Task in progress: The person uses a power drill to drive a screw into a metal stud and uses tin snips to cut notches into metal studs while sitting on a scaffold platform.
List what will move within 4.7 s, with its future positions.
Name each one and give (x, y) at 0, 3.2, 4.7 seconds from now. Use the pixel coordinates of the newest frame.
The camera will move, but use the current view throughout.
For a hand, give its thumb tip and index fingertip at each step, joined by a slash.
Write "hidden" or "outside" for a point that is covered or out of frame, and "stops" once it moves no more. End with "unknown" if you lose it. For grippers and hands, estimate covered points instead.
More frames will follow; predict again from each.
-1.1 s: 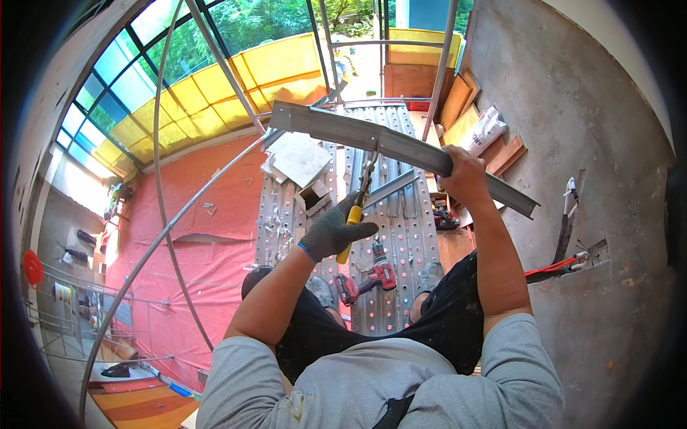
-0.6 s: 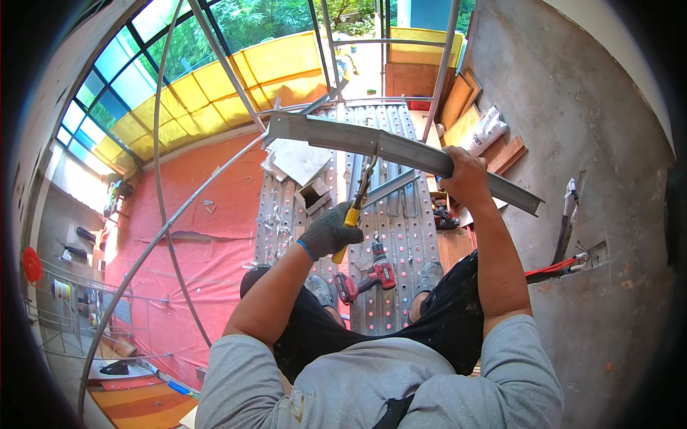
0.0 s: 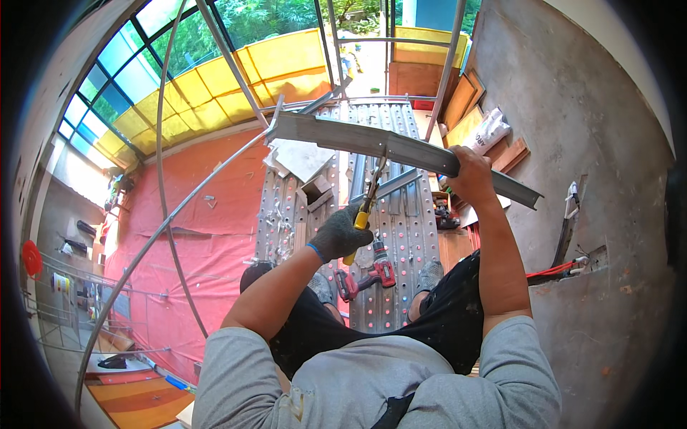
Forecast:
yellow-handled tin snips: (365, 209) (384, 173) (359, 213)
grey metal stud channel: (413, 152) (444, 127) (411, 166)
left hand: (370, 233)/(366, 216) (367, 206)/(364, 201) (361, 235)/(358, 219)
right hand: (450, 172)/(450, 149) (445, 171)/(458, 152) (437, 180)/(442, 163)

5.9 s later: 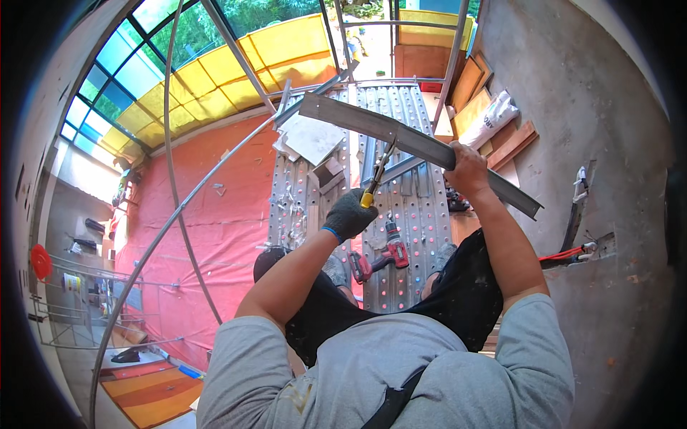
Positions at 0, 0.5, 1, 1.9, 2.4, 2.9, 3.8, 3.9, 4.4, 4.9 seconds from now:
yellow-handled tin snips: (371, 190) (368, 188) (369, 180) (375, 187) (374, 188) (377, 207) (266, 150) (265, 150) (347, 181) (386, 193)
grey metal stud channel: (423, 146) (421, 145) (431, 143) (431, 145) (428, 141) (455, 106) (406, 170) (406, 172) (451, 119) (446, 143)
left hand: (373, 208)/(366, 203) (372, 207)/(365, 196) (373, 201)/(353, 191) (378, 214)/(369, 202) (377, 218)/(368, 199) (381, 230)/(387, 201) (288, 151)/(273, 142) (286, 151)/(275, 143) (360, 197)/(355, 168) (389, 226)/(386, 180)
right hand: (453, 163)/(451, 149) (450, 166)/(451, 150) (452, 165)/(454, 150) (452, 164)/(455, 150) (447, 160)/(451, 150) (467, 151)/(476, 136) (444, 173)/(444, 153) (440, 175)/(441, 158) (470, 153)/(474, 140) (465, 166)/(468, 151)

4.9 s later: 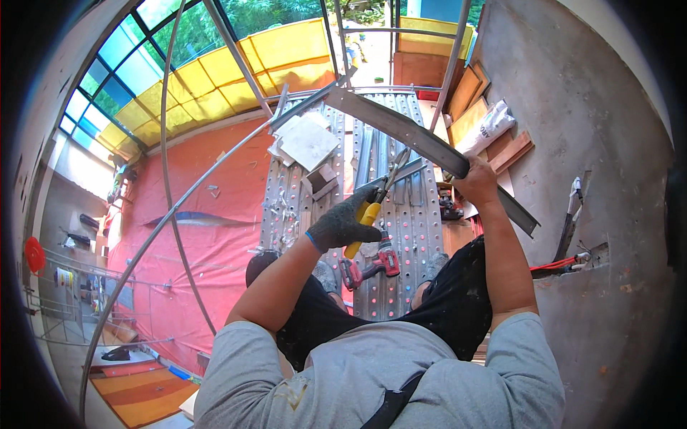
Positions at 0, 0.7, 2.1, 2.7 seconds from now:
grey metal stud channel: (439, 152) (419, 159) (420, 160) (432, 168)
left hand: (379, 235)/(377, 189) (372, 226)/(371, 190) (373, 218)/(369, 191) (377, 216)/(375, 192)
right hand: (458, 176)/(461, 161) (442, 175)/(444, 163) stops

